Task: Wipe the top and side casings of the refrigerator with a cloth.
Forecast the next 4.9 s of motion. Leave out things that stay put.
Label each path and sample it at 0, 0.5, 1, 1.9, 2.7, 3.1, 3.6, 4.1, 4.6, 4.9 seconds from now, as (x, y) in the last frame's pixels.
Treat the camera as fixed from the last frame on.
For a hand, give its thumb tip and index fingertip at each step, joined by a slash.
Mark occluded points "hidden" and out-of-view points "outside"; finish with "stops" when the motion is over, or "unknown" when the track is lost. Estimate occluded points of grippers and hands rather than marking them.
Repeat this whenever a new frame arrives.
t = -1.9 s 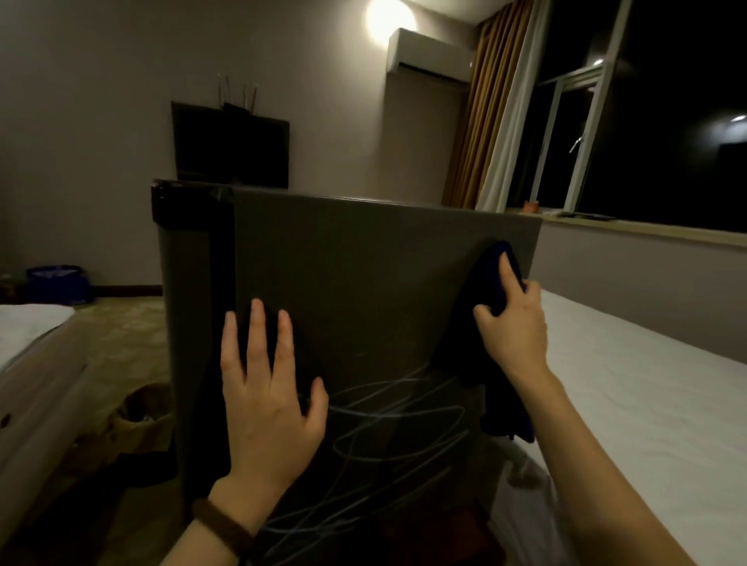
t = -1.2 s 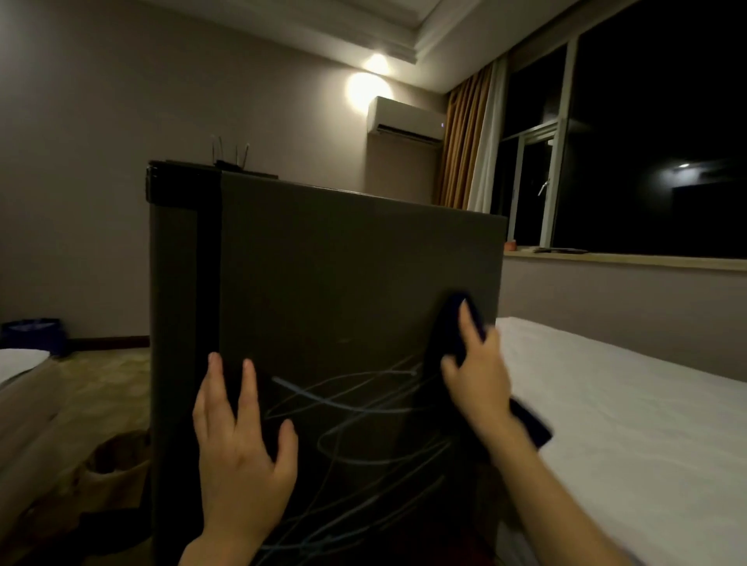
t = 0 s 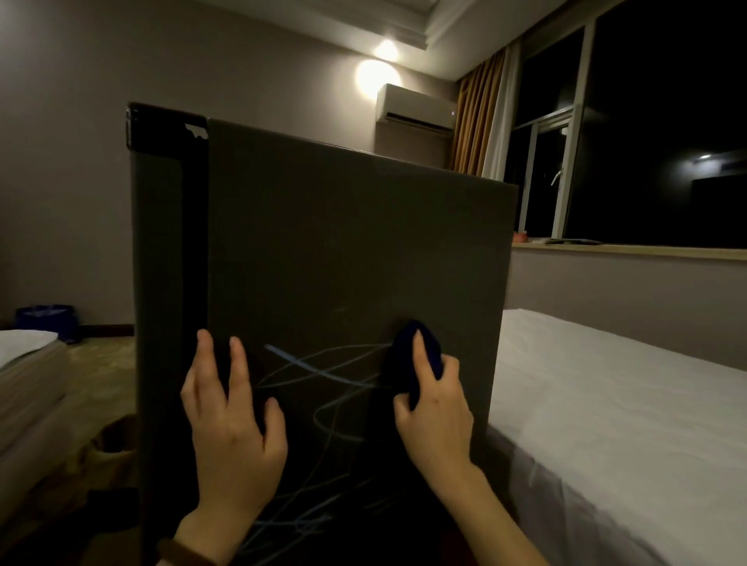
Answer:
dark blue cloth: (412, 368) (366, 394) (330, 428) (288, 416) (279, 444) outside (358, 564) outside (354, 537) (405, 521)
left hand: (270, 399)/(233, 340) (261, 401)/(234, 340) (232, 400)/(211, 338) (194, 402)/(115, 356) (195, 416)/(144, 371) stops
right hand: (395, 385)/(416, 321) (351, 433)/(363, 356) (315, 446)/(306, 386) (268, 410)/(247, 357) (280, 437)/(258, 392) outside outside outside/(263, 531) (335, 532)/(381, 487) (413, 496)/(449, 481)

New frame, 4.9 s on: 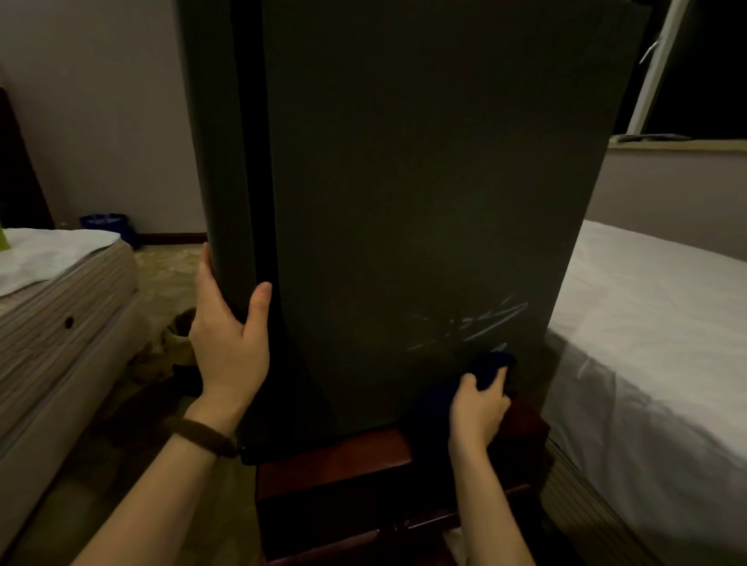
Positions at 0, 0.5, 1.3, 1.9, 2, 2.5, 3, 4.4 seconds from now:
dark blue cloth: (461, 394) (490, 371) (423, 333) (421, 365) (410, 385) (424, 381) (459, 344) (461, 369)
left hand: (265, 282)/(212, 240) (267, 281)/(209, 240) (268, 281)/(210, 241) (263, 282)/(206, 243) (265, 281)/(204, 240) (290, 312)/(252, 251) (376, 342)/(349, 268) (379, 377)/(348, 275)
right hand: (471, 374)/(506, 364) (488, 364)/(528, 342) (403, 350)/(445, 292) (400, 381)/(434, 326) (388, 406)/(415, 347) (404, 398)/(439, 340) (440, 357)/(479, 309) (442, 375)/(486, 334)

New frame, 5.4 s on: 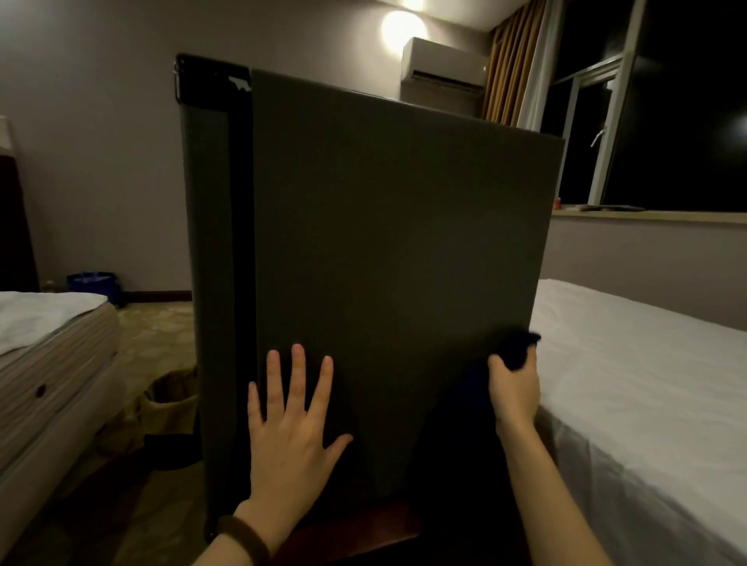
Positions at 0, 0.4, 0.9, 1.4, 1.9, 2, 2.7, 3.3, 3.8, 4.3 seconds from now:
dark blue cloth: (481, 397) (522, 356) (388, 199) (235, 263) (209, 151) (204, 128) (162, 3) (213, 40) outside (258, 81)
mini refrigerator door: (216, 298) (216, 298) (216, 298) (216, 298) (216, 298) (216, 298) (216, 298) (216, 298) (229, 232) (236, 264)
left hand: (348, 457)/(324, 356) (224, 369)/(224, 325) (168, 356)/(189, 331) (187, 374)/(206, 347) (153, 187)/(164, 159) (146, 112)/(164, 85) (197, 51)/(219, 59) (130, 70)/(158, 86) (217, 84)/(236, 83) (253, 121)/(268, 121)
right hand: (496, 356)/(524, 340) (514, 303)/(520, 295) (355, 190)/(374, 113) (207, 276)/(216, 187) (193, 182)/(201, 87) (176, 167)/(192, 78) (124, 51)/outside (191, 38)/(212, 37) outside (250, 74)/(286, 80)

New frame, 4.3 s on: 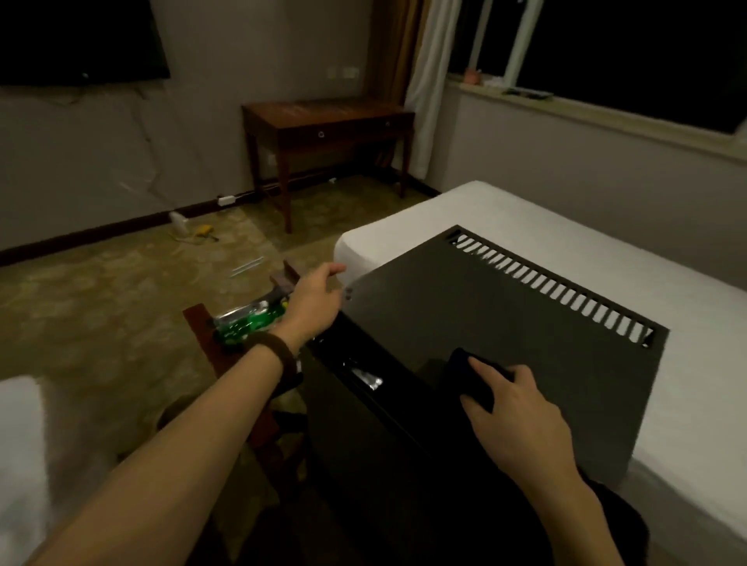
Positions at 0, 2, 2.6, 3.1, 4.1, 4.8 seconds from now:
dark blue cloth: (473, 391) outside (405, 471) (400, 441) outside outside
mini refrigerator door: (373, 443) outside stops
left hand: (340, 285)/(343, 263) (336, 556)/(360, 560) (377, 403)/(396, 395) (376, 420)/(396, 405) outside/(312, 550) outside/(337, 550)
right hand: (461, 384)/(470, 342) outside/(362, 546) (387, 474)/(428, 456) (381, 449)/(411, 424) outside outside

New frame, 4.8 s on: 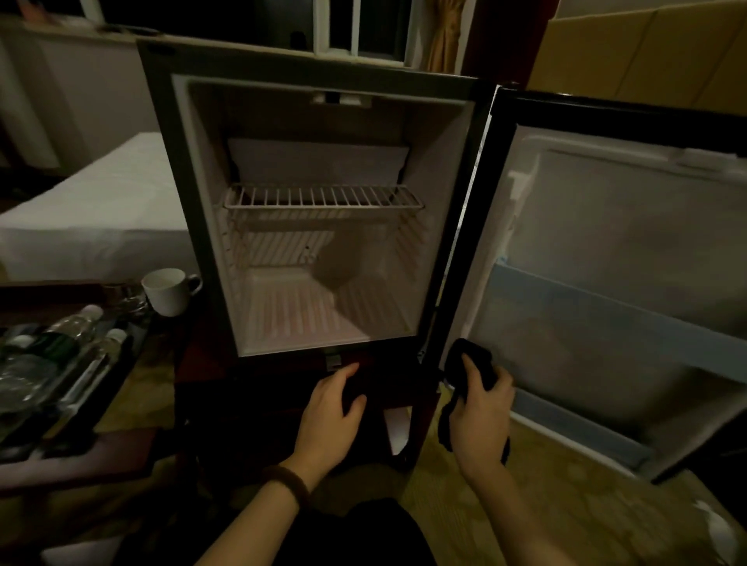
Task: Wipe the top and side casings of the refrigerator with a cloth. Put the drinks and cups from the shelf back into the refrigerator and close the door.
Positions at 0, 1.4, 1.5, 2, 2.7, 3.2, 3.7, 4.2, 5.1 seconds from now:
dark blue cloth: (467, 373) (392, 316) (397, 323) (372, 294) (380, 309) (325, 326) (248, 375) (154, 376) (120, 445)
left hand: (365, 390)/(360, 357) (319, 327)/(320, 309) (314, 330)/(314, 312) (287, 322)/(288, 300) (278, 331)/(279, 310) (246, 351)/(254, 340) (219, 341)/(210, 345) (91, 368)/(102, 366) (9, 410)/(16, 401)
right hand: (468, 397)/(465, 358) (380, 316)/(382, 301) (390, 328)/(389, 311) (349, 282)/(374, 268) (354, 312)/(371, 301) (280, 326)/(304, 308) (230, 378)/(221, 352) (135, 341)/(125, 318) (36, 453)/(49, 440)

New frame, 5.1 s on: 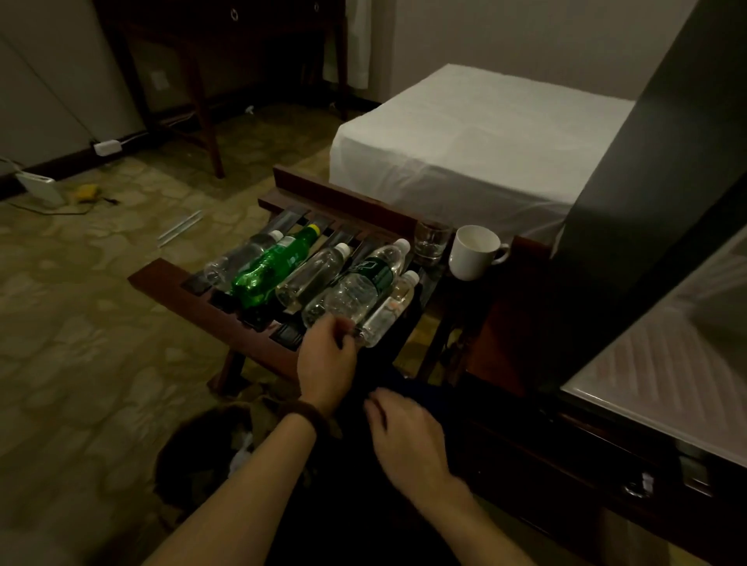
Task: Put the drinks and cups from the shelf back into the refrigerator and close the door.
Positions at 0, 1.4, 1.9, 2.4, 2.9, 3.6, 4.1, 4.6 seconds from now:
dark blue cloth: (403, 408) (386, 399) (386, 399) (386, 399) (386, 399) hidden hidden hidden
large clear water bottle with green label: (358, 285) (371, 249) (492, 305) outside (725, 305) (682, 267) outside outside
small clear bottle with pale label: (388, 309) (410, 293) (565, 339) outside outside outside outside outside
left hand: (347, 331)/(352, 323) (394, 265)/(359, 229) (538, 359)/(481, 273) outside outside/(696, 277) (704, 301)/(647, 244) outside/(721, 281) (542, 315)/(569, 299)
right hand: (364, 396)/(368, 380) (396, 284)/(423, 269) (510, 357)/(588, 279) outside (738, 334)/outside (697, 304)/outside (736, 321)/outside (566, 329)/(599, 307)

